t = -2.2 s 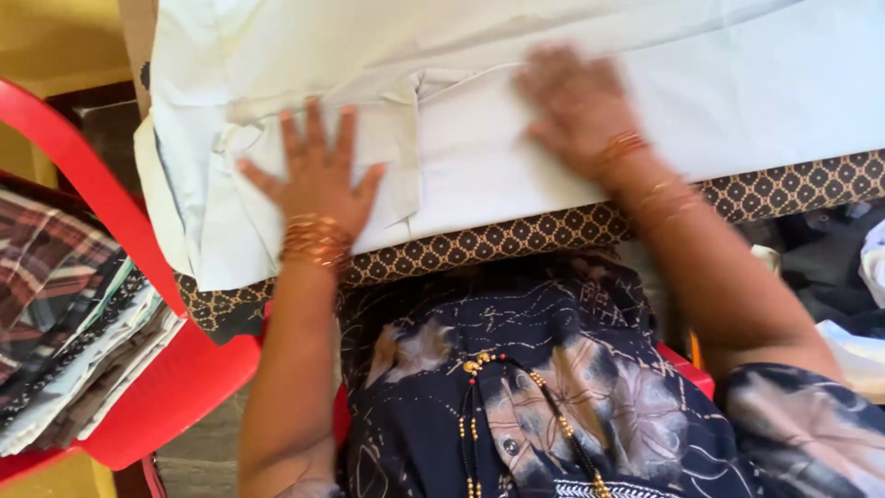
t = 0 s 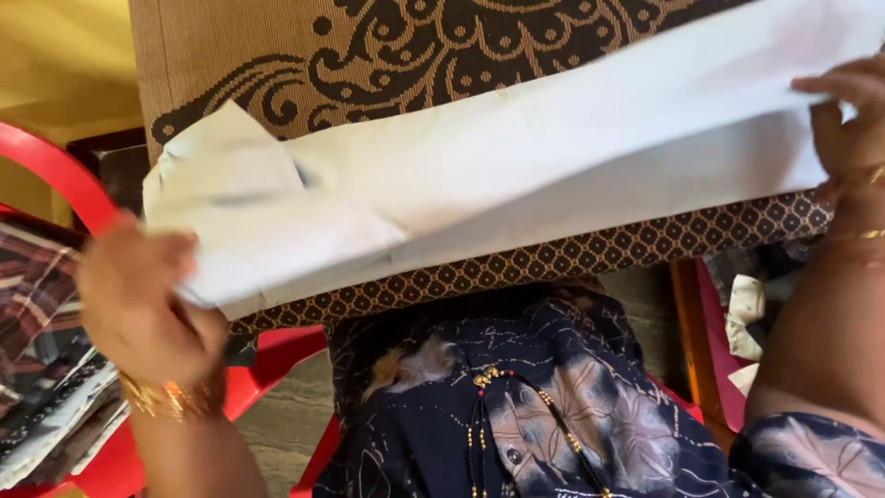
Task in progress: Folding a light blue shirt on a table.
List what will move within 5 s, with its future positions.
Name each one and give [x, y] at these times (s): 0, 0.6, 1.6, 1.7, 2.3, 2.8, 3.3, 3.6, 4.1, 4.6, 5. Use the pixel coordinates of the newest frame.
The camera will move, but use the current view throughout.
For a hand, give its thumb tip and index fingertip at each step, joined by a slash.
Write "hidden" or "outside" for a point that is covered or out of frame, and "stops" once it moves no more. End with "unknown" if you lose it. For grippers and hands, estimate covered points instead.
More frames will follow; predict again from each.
light blue shirt: [505, 159] [502, 168] [462, 184] [461, 171] stops
left hand: [178, 271]/[185, 256] [328, 312]/[327, 292] [237, 166]/[226, 172] [235, 156]/[237, 135] [309, 211]/[270, 157] [407, 213]/[391, 153] [276, 221]/[223, 182] [374, 196]/[339, 138] [296, 219]/[261, 179] [412, 207]/[390, 152] [291, 216]/[264, 175]
right hand: [827, 100]/[806, 86] [835, 196]/[811, 178] [787, 20]/[799, 18] [737, 26]/[743, 17] [695, 49]/[703, 7] [441, 210]/[432, 149] [738, 94]/[783, 54] [460, 180]/[465, 112] [559, 111]/[577, 60] [403, 211]/[395, 162] [595, 106]/[621, 61]

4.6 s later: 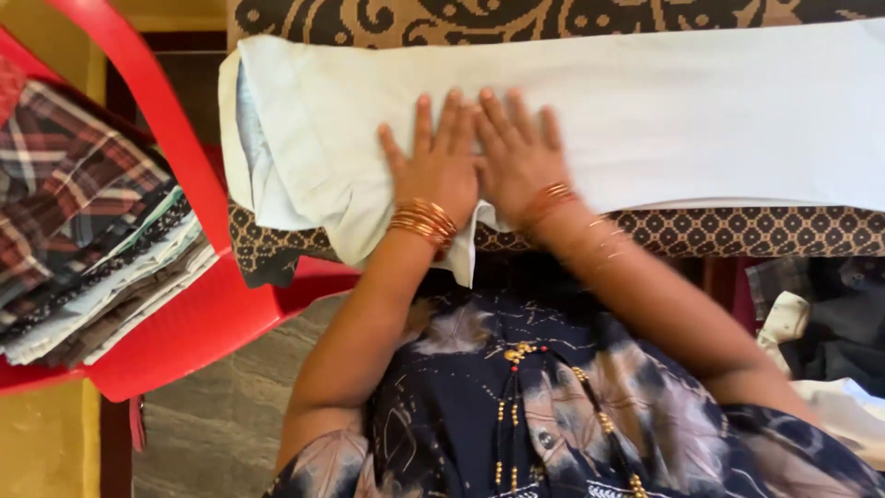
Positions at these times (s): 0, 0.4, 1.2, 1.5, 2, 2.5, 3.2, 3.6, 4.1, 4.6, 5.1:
light blue shirt: [588, 125] [588, 125] [532, 129] [558, 131] [568, 126] [594, 134] stops
left hand: [490, 160]/[485, 94] [360, 145]/[339, 94] [318, 132]/[383, 127] [347, 120]/[345, 94] [354, 133]/[328, 84] [424, 152]/[413, 97] [442, 133]/[443, 67] [391, 138]/[351, 88] [509, 158]/[503, 95] [435, 142]/[396, 80] [531, 170]/[518, 104]
right hand: [471, 164]/[474, 109] [712, 87]/[753, 41] [436, 208]/[431, 199] [516, 105]/[531, 66] [504, 159]/[502, 139] [424, 178]/[404, 125] [446, 174]/[438, 134] [673, 85]/[701, 31] [505, 160]/[512, 101] outside [539, 173]/[547, 112]

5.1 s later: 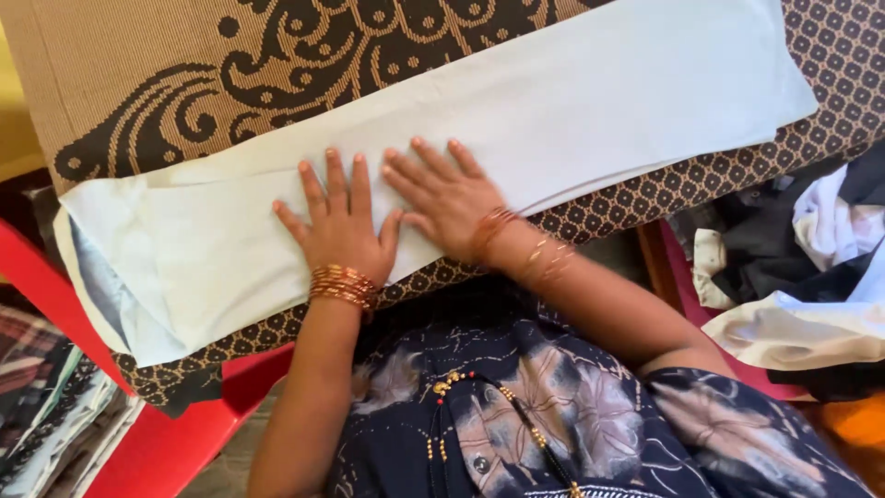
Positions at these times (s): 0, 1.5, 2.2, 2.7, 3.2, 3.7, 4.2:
left hand: [400, 215]/[362, 158] [266, 182]/[207, 140] [227, 201]/[178, 168] [367, 214]/[326, 158] [318, 214]/[267, 170] [395, 217]/[357, 157] [391, 220]/[354, 166]
right hand: [403, 219]/[388, 161] [673, 64]/[686, 20] [483, 88]/[488, 32] [371, 201]/[349, 144] [723, 19]/outside [467, 167]/[455, 110] [784, 11]/outside

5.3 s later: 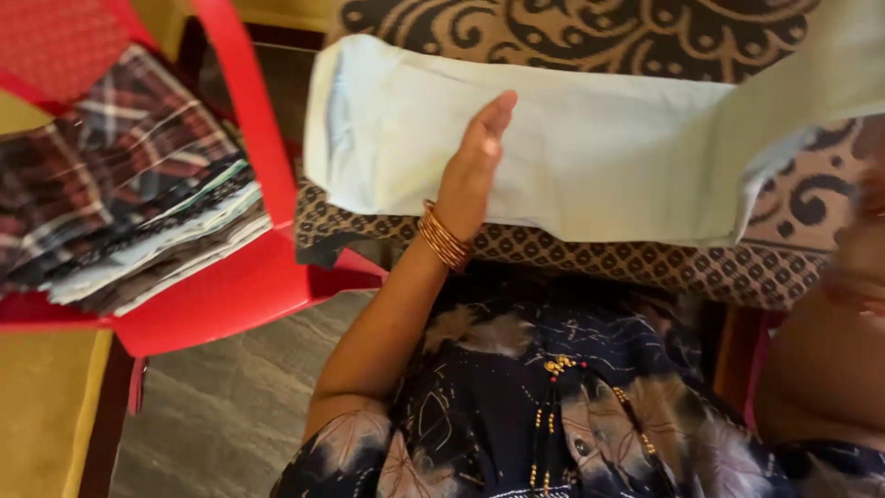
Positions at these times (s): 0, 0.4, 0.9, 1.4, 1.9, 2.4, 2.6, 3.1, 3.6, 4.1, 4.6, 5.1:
light blue shirt: [636, 159] [537, 144] [495, 147] [483, 146] [480, 145] [609, 168] [594, 165] [609, 162] stops
left hand: [486, 144]/[501, 99] [408, 156]/[379, 110] [334, 166]/[299, 110] [463, 132]/[452, 82] [348, 130]/[313, 88] [426, 170]/[428, 129] [485, 144]/[483, 105] [423, 140]/[405, 100] [464, 164]/[456, 138] [433, 141]/[428, 143] [494, 151]/[477, 101] [522, 179]/[515, 119]
right hand: [645, 74]/[653, 13] [586, 162]/[583, 138] [646, 157]/[653, 141] [594, 138]/[636, 90] [616, 144]/[668, 92] [767, 167]/[780, 148] [757, 149]/[768, 125] [608, 134]/[629, 88] [524, 167]/[521, 113] [520, 169]/[517, 114] [633, 129]/[643, 84] [536, 200]/[549, 142]

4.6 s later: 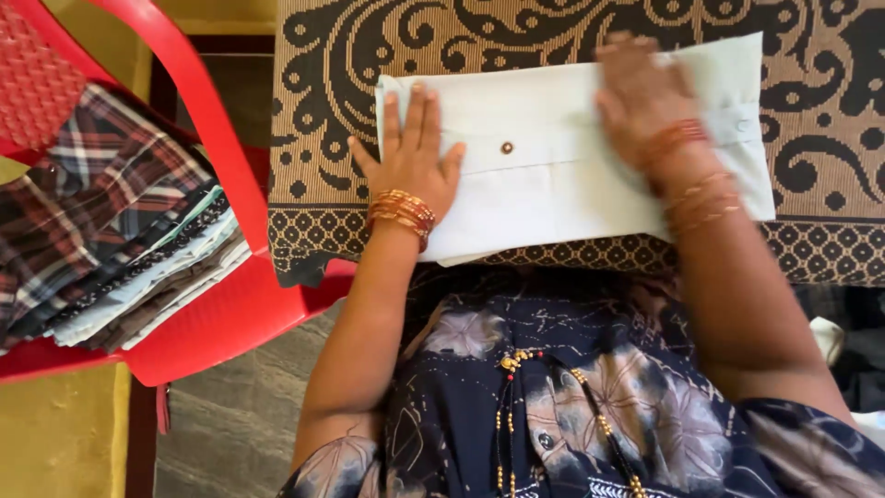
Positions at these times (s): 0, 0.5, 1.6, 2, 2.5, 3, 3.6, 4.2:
left hand: [459, 144]/[435, 95] [493, 167]/[476, 107] [505, 225]/[529, 182] [504, 228]/[526, 180] [488, 229]/[523, 182] [491, 236]/[520, 191] [500, 210]/[479, 148] [471, 137]/[436, 86]
right hand: [598, 97]/[602, 49] [511, 186]/[514, 125] [667, 198]/[673, 188] [701, 178]/[703, 176] [734, 178]/[726, 180] [758, 189]/[738, 185] [640, 176]/[672, 119] [589, 111]/[598, 59]

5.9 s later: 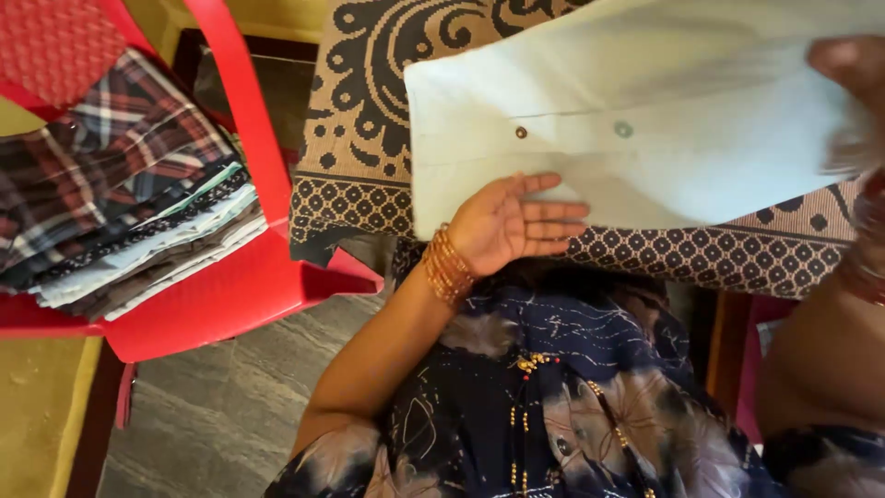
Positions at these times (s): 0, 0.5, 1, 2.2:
light blue shirt: [643, 118] [635, 162] [603, 176] [338, 147]
left hand: [519, 168]/[564, 178] [392, 112]/[447, 71] [453, 122]/[463, 114] [165, 237]/[111, 196]

